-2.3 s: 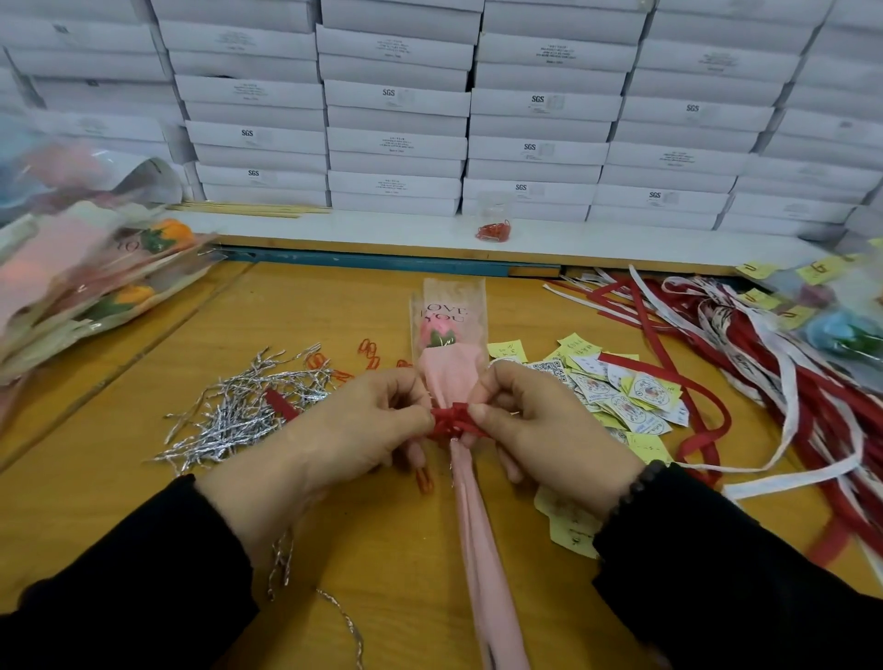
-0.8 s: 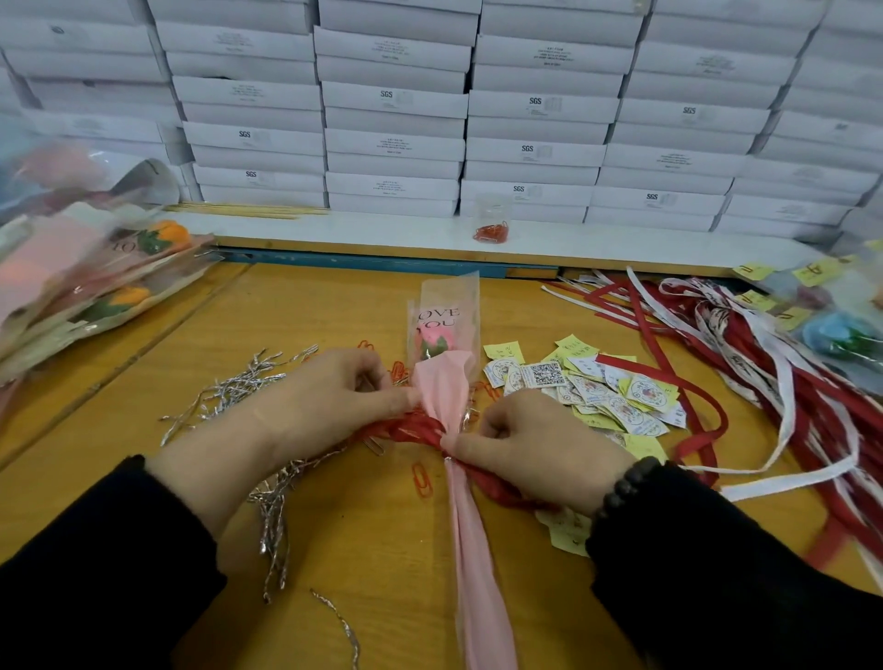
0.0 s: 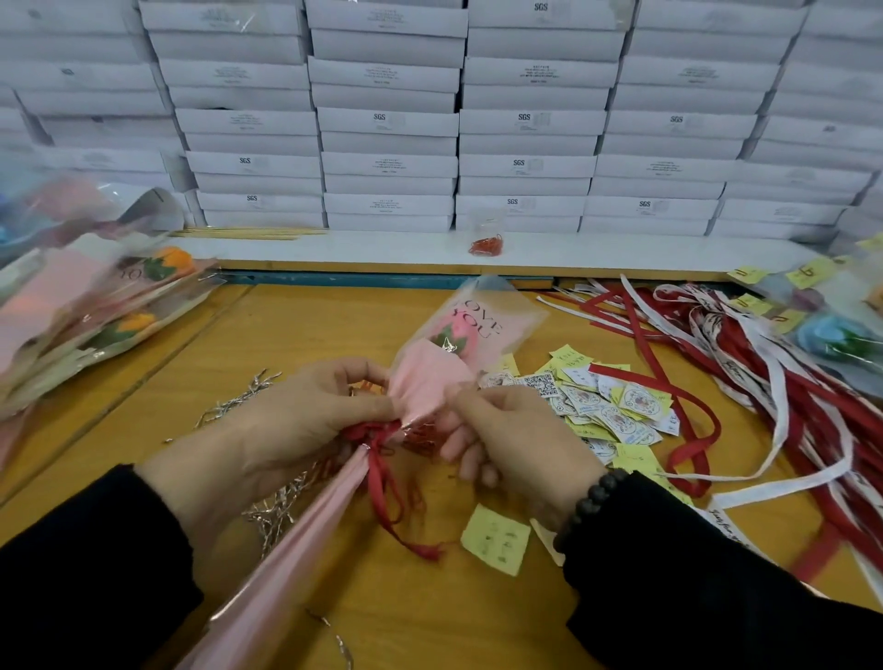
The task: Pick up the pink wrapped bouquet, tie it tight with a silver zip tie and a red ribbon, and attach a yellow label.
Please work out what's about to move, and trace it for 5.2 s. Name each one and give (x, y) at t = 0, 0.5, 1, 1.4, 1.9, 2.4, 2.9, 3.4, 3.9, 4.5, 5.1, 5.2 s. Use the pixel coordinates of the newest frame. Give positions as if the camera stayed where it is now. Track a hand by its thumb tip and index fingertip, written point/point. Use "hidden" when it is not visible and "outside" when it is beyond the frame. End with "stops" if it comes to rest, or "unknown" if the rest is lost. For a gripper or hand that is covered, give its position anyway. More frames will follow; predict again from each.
pink wrapped rose bouquet: (407, 401) (354, 481) (312, 512) (293, 521) (278, 532) (279, 539) (236, 600) (231, 608) (273, 637) (285, 635) (307, 634) (309, 636)
red ribbon: (373, 435) (272, 525) (210, 595) (191, 592) (162, 615) (165, 620) (131, 644) (125, 636) hidden hidden hidden hidden
yellow handwritten label: (494, 539) (494, 539) (494, 539) (494, 539) (494, 539) (372, 614) (420, 541) (412, 523) (457, 497) (428, 314) (457, 366) (457, 357)
left hand: (413, 423)/(407, 396) (344, 510)/(351, 477) (398, 397)/(395, 411) (385, 403)/(390, 414) (364, 407)/(364, 418) (388, 412)/(372, 429) (337, 482)/(366, 434) (391, 402)/(388, 389) (415, 397)/(401, 392) (428, 419)/(417, 420) (435, 400)/(428, 414) (442, 407)/(433, 413)
right hand: (443, 385)/(434, 423) (446, 385)/(437, 405) (392, 461)/(445, 505) (352, 580)/(386, 532) (316, 621)/(342, 510) (352, 599)/(365, 540) (411, 526)/(417, 506) (400, 547)/(414, 511) (443, 515)/(435, 464) (438, 309)/(435, 329) (465, 357)/(457, 345) (465, 347)/(462, 336)

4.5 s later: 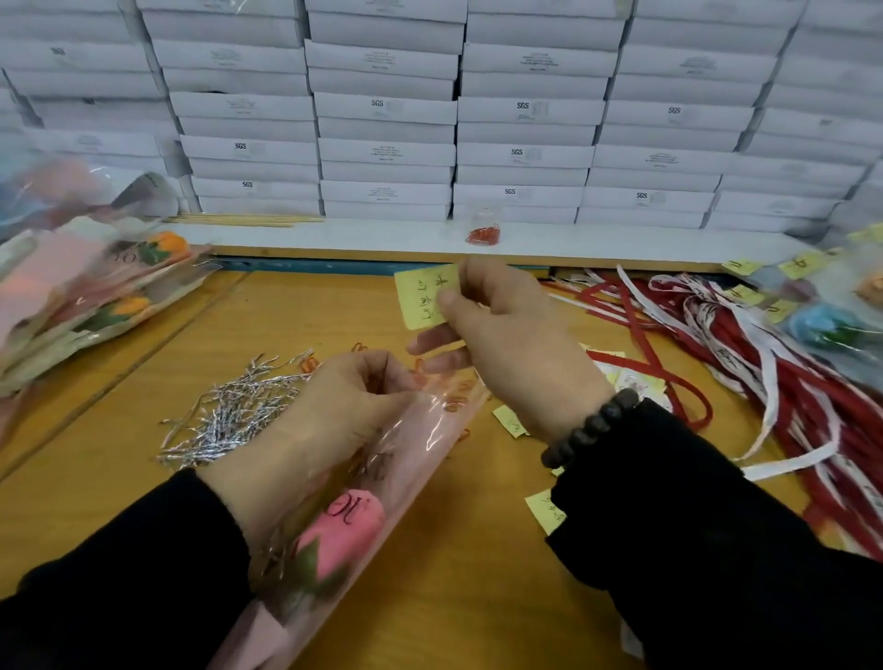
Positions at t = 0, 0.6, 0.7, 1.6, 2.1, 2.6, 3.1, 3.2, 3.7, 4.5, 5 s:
pink wrapped rose bouquet: (283, 608) (304, 605) (307, 607) (309, 608) (308, 608) (309, 608) (312, 612) (311, 612) (300, 612) stops
yellow handwritten label: (426, 296) (453, 350) (452, 340) (422, 377) (410, 391) (412, 384) (418, 391) (417, 391) (402, 389) (407, 393) (408, 394)
left hand: (425, 401)/(414, 401) (433, 380)/(425, 394) (439, 388)/(430, 393) (430, 387)/(399, 388) (425, 401)/(406, 386) (419, 377)/(425, 388) (420, 376)/(424, 391) (421, 378)/(423, 388) (398, 378)/(397, 388) stops
right hand: (436, 289)/(433, 308) (462, 340)/(454, 328) (462, 330)/(459, 318) (432, 361)/(411, 363) (408, 373)/(412, 375) (413, 375)/(428, 373) (420, 375)/(415, 365) (419, 375)/(416, 367) (476, 383)/(461, 380) (457, 393)/(449, 393) (470, 368)/(458, 365)

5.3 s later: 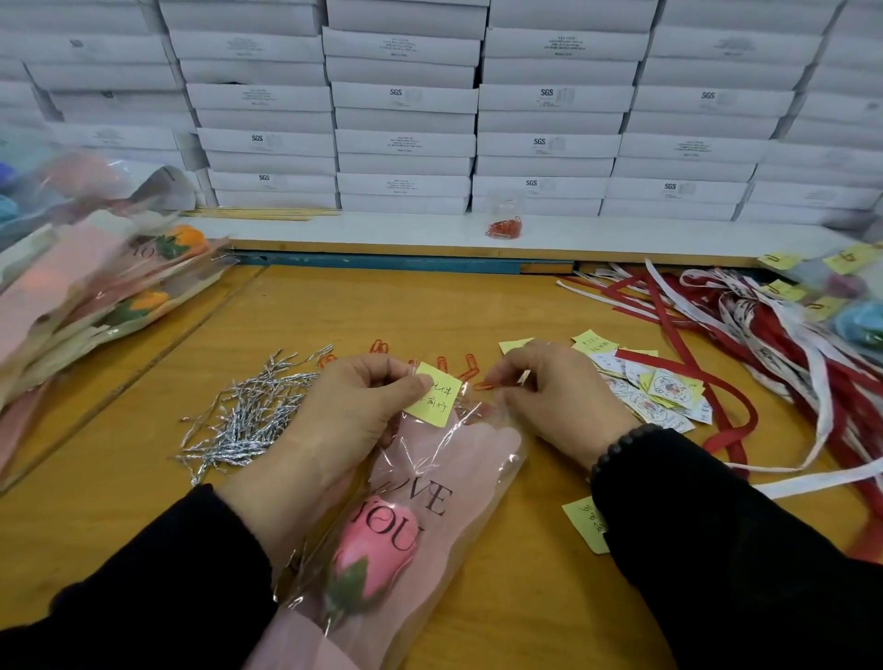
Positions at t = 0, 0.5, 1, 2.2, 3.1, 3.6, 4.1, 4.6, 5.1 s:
pink wrapped rose bouquet: (327, 627) (328, 628) (328, 629) (337, 633) (336, 636) (336, 636) (336, 636) (331, 634) (367, 598)
yellow handwritten label: (435, 395) (437, 398) (438, 399) (455, 406) (453, 407) (450, 406) (451, 405) (437, 393) (486, 351)
red paper clip: hidden hidden (483, 385) (462, 366) (458, 373) (455, 378) (455, 386) (442, 380) (493, 343)
left hand: (428, 384)/(424, 395) (432, 385)/(430, 396) (433, 387)/(430, 396) (454, 391)/(455, 399) (450, 390)/(444, 404) (448, 390)/(440, 402) (448, 388)/(445, 400) (440, 379)/(435, 390) (463, 437)/(450, 441)
right hand: (494, 384)/(479, 381) (496, 399)/(487, 392) (481, 375)/(480, 378) (456, 358)/(463, 355) (448, 362)/(461, 364) (446, 364)/(454, 372) (447, 362)/(438, 372) (446, 370)/(428, 363) (499, 339)/(486, 331)

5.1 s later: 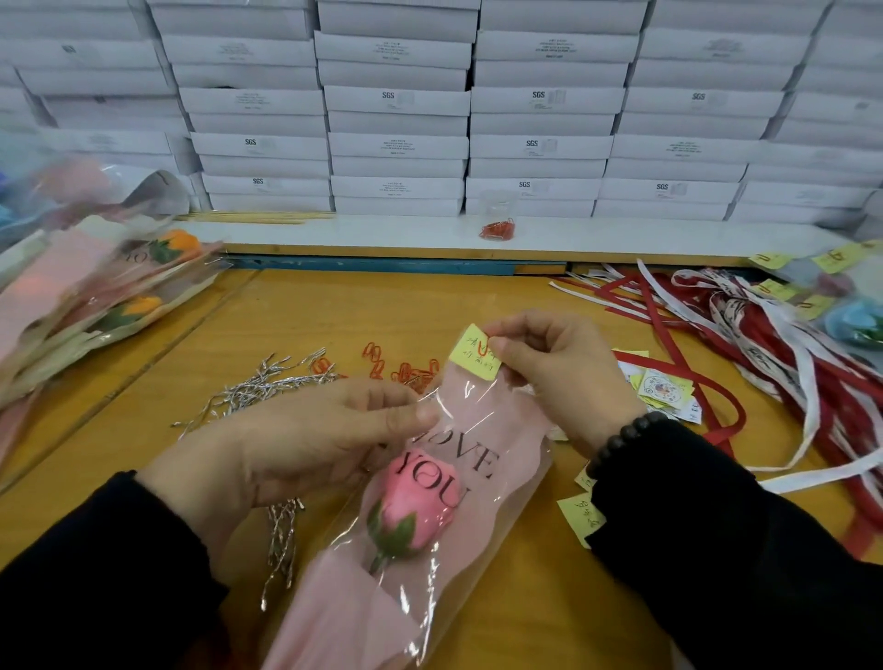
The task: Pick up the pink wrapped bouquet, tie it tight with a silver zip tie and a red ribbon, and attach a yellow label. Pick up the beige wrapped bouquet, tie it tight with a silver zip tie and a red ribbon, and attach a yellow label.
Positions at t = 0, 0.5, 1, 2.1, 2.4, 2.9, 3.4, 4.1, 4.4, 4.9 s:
pink wrapped rose bouquet: (356, 601) (366, 491) (297, 410) hidden hidden hidden hidden (874, 341) stops
red ribbon: hidden (305, 547) (306, 470) hidden hidden hidden hidden hidden hidden hidden
yellow handwritten label: (476, 354) (452, 306) (266, 230) hidden hidden hidden (754, 269) stops
red paper clip: (483, 345) (456, 302) (268, 226) hidden hidden hidden hidden hidden hidden hidden
beige wrapped orange rose bouquet: (58, 354) (58, 354) (58, 354) (58, 354) (58, 354) (58, 354) (58, 354) (58, 354) (67, 365) (80, 385)
left hand: (450, 440)/(440, 443) (407, 398)/(419, 393) (268, 292)/(287, 318) unknown
right hand: (488, 341)/(475, 334) (529, 283)/(515, 294) (292, 492)/(322, 526) unknown

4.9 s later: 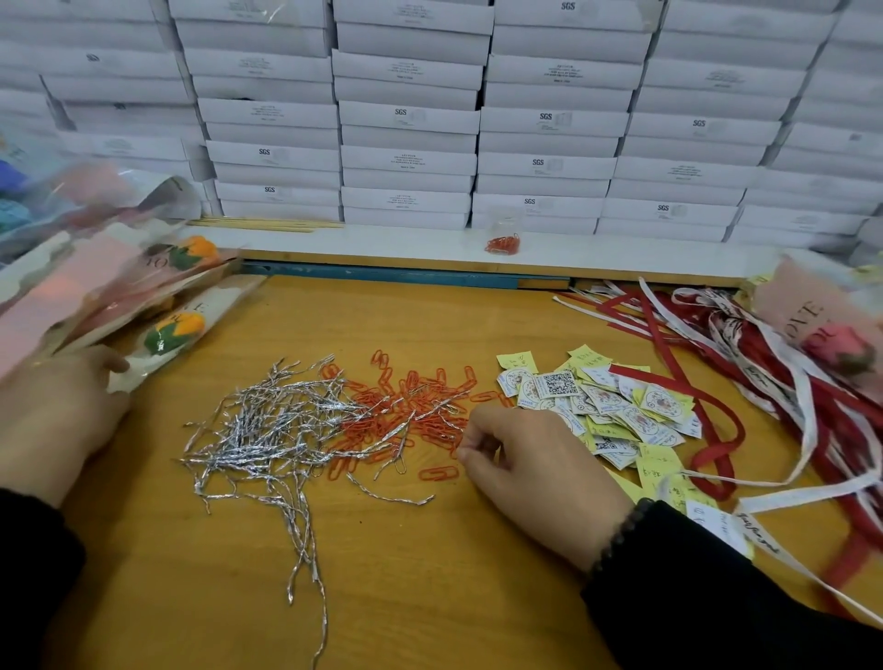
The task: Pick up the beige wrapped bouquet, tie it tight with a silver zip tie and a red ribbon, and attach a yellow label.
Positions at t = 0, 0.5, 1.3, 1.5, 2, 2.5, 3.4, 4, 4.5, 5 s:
beige wrapped orange rose bouquet: (103, 383) (333, 315) (490, 421) (500, 428) (479, 422) (484, 427) (473, 425) (475, 430) (471, 428) (464, 426)
left hand: (106, 407)/(109, 380) (340, 322)/(350, 271) (502, 413)/(493, 453) (506, 426)/(508, 445) (489, 417)/(484, 407) (477, 415)/(483, 407) (460, 413)/(468, 411) (473, 424)/(476, 415) (474, 412)/(478, 427) (464, 410)/(465, 417)
right hand: (451, 439)/(458, 455) (446, 401)/(439, 413) (531, 371)/(521, 381) (536, 364)/(524, 376) (479, 394)/(486, 408) (489, 396)/(499, 406) (476, 406)/(487, 415) (468, 425)/(482, 417) (463, 427)/(484, 418) (476, 414)/(472, 417)

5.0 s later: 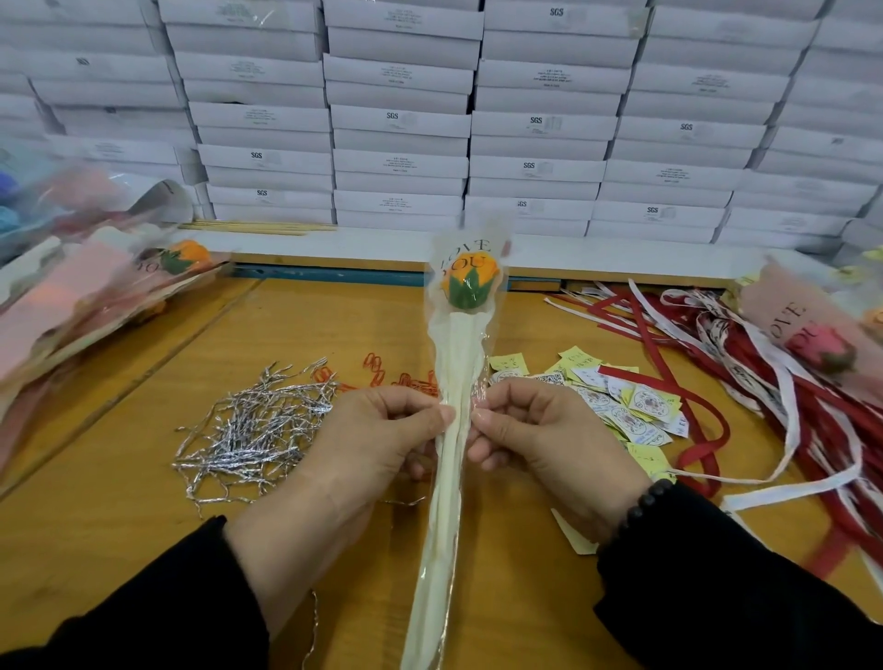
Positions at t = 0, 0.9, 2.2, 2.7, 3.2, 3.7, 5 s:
beige wrapped orange rose bouquet: (453, 428) (461, 432) (400, 414) (430, 417) (440, 419) stops
silver twist tie: (404, 503) (404, 503) (419, 474) (427, 389) (443, 410) (444, 402) (451, 413)
left hand: (454, 412)/(456, 419) (470, 423)/(464, 429) (422, 379)/(413, 392) (447, 393)/(441, 408) (414, 355)/(451, 405) (455, 386)/(468, 407) (450, 400)/(440, 401)
right hand: (466, 416)/(462, 419) (459, 430)/(472, 421) (436, 454)/(440, 464) (443, 411)/(445, 421) (451, 427)/(446, 428) (464, 429)/(454, 427) (455, 419)/(449, 404)

